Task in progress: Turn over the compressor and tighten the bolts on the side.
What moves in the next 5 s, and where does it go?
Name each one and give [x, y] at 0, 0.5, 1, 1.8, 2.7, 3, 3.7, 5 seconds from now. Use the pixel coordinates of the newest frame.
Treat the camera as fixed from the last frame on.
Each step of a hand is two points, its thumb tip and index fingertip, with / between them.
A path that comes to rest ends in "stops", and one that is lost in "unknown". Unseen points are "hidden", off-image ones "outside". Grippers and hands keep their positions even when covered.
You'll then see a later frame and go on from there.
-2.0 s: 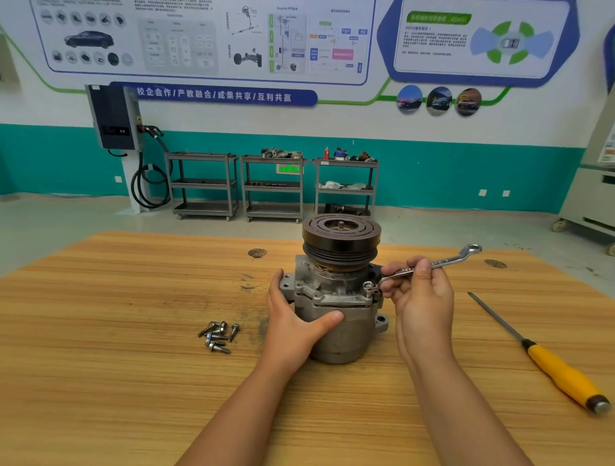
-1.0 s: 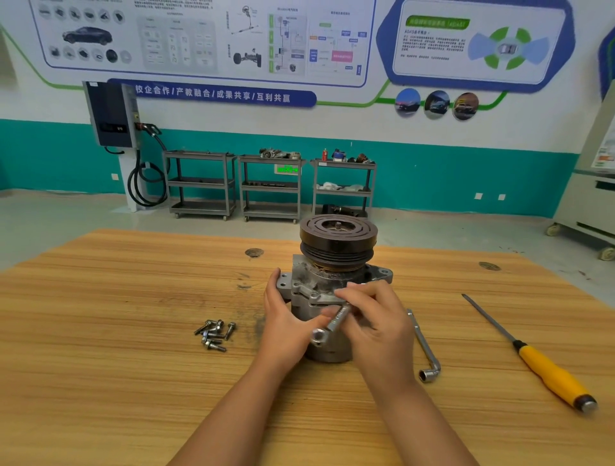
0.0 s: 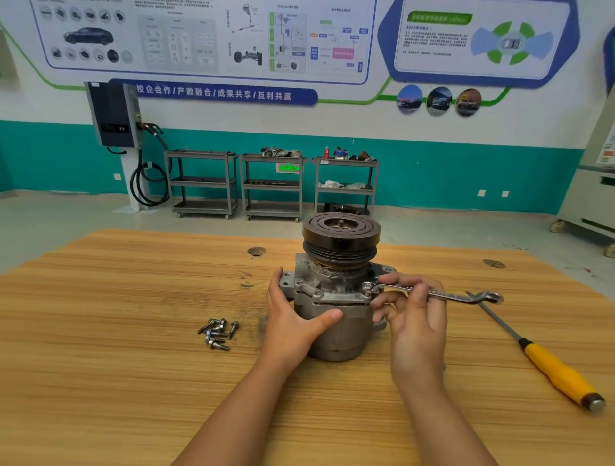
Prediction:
silver offset ring wrench: [432, 293] [320, 311] [422, 269] [338, 318] [429, 287] [388, 314] [437, 275] [440, 280]
right hand: [418, 278]/[399, 277] [333, 300]/[328, 279] [417, 258]/[403, 263] [342, 302]/[341, 288] [417, 274]/[412, 274] [360, 293]/[361, 278] [427, 265]/[409, 267] [432, 262]/[407, 269]

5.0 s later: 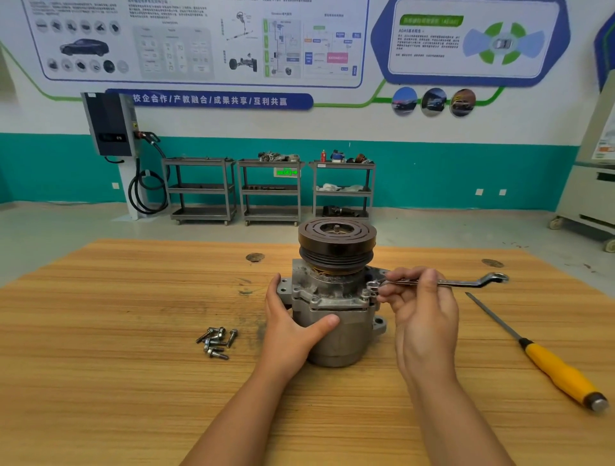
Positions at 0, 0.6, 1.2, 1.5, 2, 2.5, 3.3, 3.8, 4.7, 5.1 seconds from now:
silver offset ring wrench: [437, 283] [425, 299] [425, 270] [420, 282] [419, 301] [419, 269] [386, 321] [419, 276] [381, 300] [413, 260]
right hand: [430, 266]/[404, 273] [402, 279]/[381, 282] [416, 255]/[390, 271] [414, 265]/[396, 278] [405, 278]/[380, 282] [413, 251]/[393, 272] [363, 292]/[354, 299] [410, 258]/[396, 274] [354, 286]/[346, 273] [416, 225]/[406, 223]

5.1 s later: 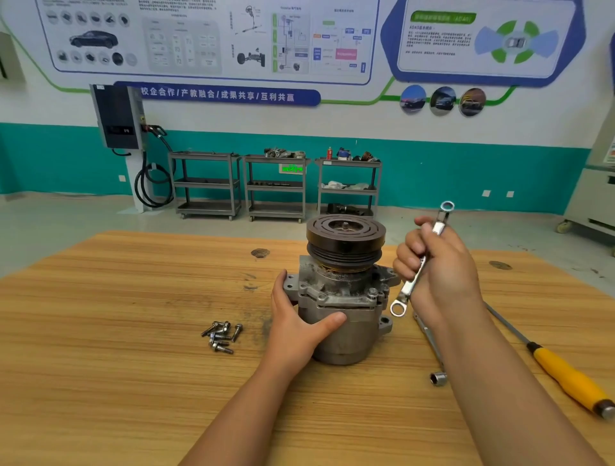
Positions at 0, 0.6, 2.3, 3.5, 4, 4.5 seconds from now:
silver offset ring wrench: [423, 259] [420, 272] [306, 262] [434, 305] [434, 280] [433, 249]
left hand: [346, 316]/[286, 262] [346, 316]/[286, 262] [331, 312]/[294, 263] [345, 316]/[286, 262] unknown
right hand: [426, 224]/[417, 222] [480, 242]/[455, 249] [305, 246]/[290, 263] [518, 312]/[458, 309] unknown

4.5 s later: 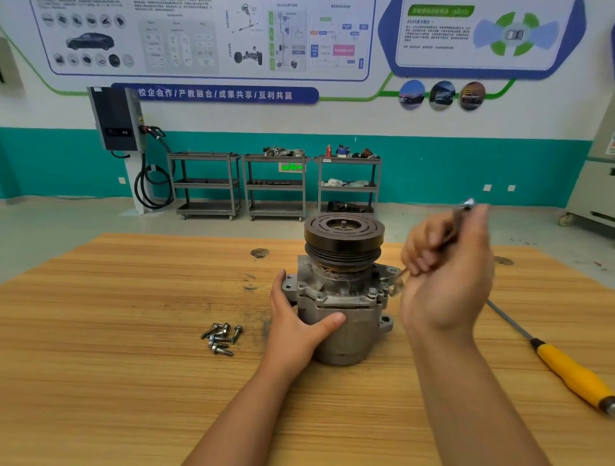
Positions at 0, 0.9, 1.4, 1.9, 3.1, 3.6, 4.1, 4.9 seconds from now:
silver offset ring wrench: [432, 248] [425, 282] [420, 318] [317, 284] [427, 289] [365, 314] [327, 276] [412, 267]
left hand: [343, 315]/[285, 264] [345, 317]/[285, 263] [346, 314]/[284, 263] [304, 303]/[305, 285] [345, 317]/[286, 263] [349, 311]/[287, 265] [336, 302]/[289, 272] [349, 315]/[285, 263]
right hand: [463, 206]/[422, 239] [502, 267]/[454, 277] [474, 332]/[401, 306] [269, 285]/[290, 289] [486, 276]/[451, 273] [338, 314]/[338, 287] [319, 268]/[308, 274] [450, 244]/[433, 257]

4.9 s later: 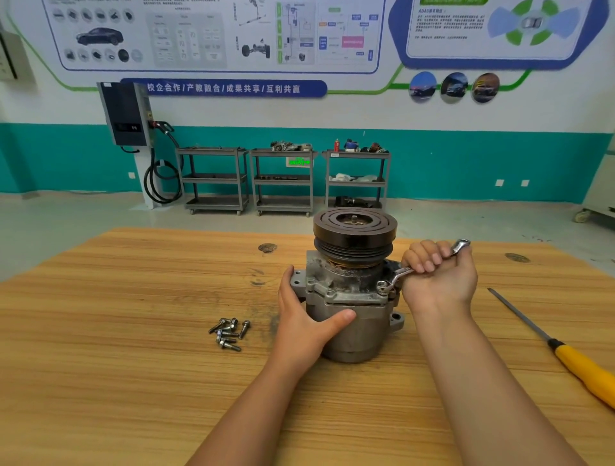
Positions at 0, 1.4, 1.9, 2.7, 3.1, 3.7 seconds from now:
silver offset ring wrench: [425, 263] [352, 255] [427, 261] [447, 307] [358, 316] [425, 238]
left hand: [358, 313]/[293, 258] [353, 300]/[299, 264] [356, 314]/[291, 259] stops
right hand: [465, 240]/[447, 253] [365, 250]/[327, 269] [475, 237]/[448, 253] [534, 322]/[439, 315] [331, 332]/[329, 309] [495, 189]/[439, 233]

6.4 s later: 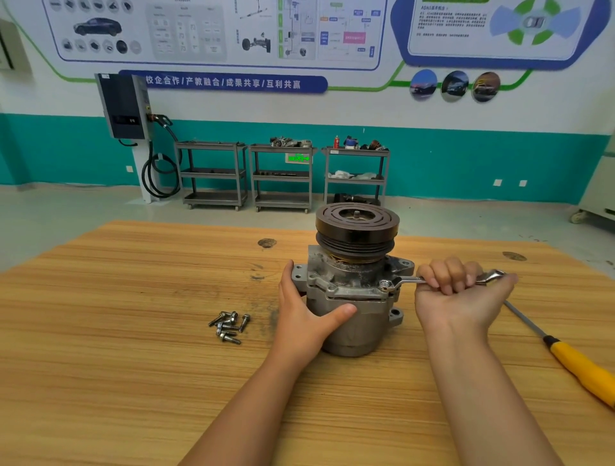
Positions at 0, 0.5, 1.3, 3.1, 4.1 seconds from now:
silver offset ring wrench: [442, 281] [438, 312] [434, 245] [432, 249] [449, 286]
right hand: [515, 270]/[470, 282] [516, 324]/[419, 308] [499, 214]/[445, 238] [496, 217]/[437, 249] [527, 286]/[477, 288]

